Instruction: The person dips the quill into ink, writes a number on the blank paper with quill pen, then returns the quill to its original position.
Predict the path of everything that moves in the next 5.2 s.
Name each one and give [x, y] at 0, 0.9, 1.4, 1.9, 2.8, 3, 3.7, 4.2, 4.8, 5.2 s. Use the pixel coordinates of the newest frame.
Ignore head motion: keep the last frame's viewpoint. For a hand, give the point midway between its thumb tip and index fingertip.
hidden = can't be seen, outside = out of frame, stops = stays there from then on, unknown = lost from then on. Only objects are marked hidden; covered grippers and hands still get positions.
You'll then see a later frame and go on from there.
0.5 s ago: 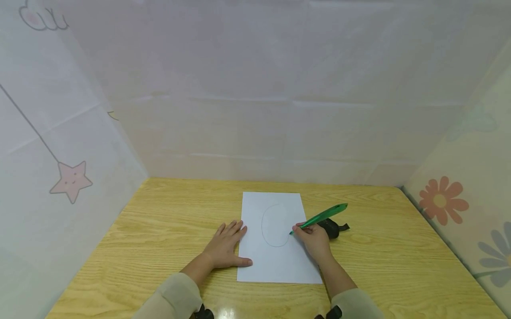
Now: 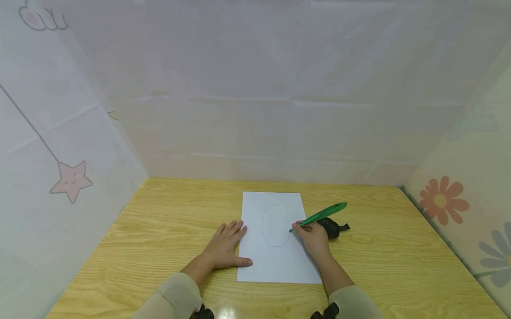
green feather quill pen: [319, 216] [316, 213] [315, 211] [313, 210] [308, 208] [307, 207] [304, 206] [301, 205] stops
right hand: [300, 227] [298, 223] [297, 221] [295, 220] [291, 218] [290, 217] [287, 217] [285, 216] [282, 216] [280, 216]

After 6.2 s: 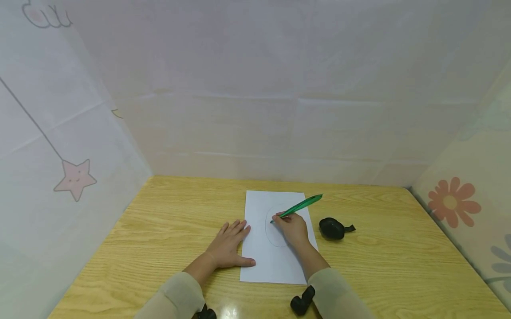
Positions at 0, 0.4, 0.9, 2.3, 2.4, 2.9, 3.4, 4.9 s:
green feather quill pen: [297, 207] [295, 208] [293, 209] [296, 209] [297, 209] [309, 207] [323, 209] [366, 215]
right hand: [280, 218] [279, 219] [277, 221] [277, 219] [278, 219] [289, 216] [300, 215] [339, 215]

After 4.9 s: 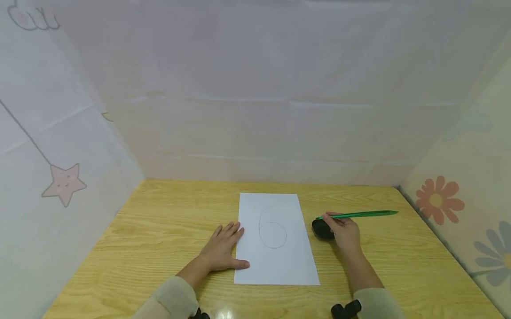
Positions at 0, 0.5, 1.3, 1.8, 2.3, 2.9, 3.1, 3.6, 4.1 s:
green feather quill pen: [357, 214] [365, 219] [365, 228] [351, 239] [352, 246] [350, 256] [355, 258] stops
right hand: [331, 215] [337, 215] [339, 214] [344, 216] [352, 219] [351, 227] [352, 230] [351, 232] [350, 234]

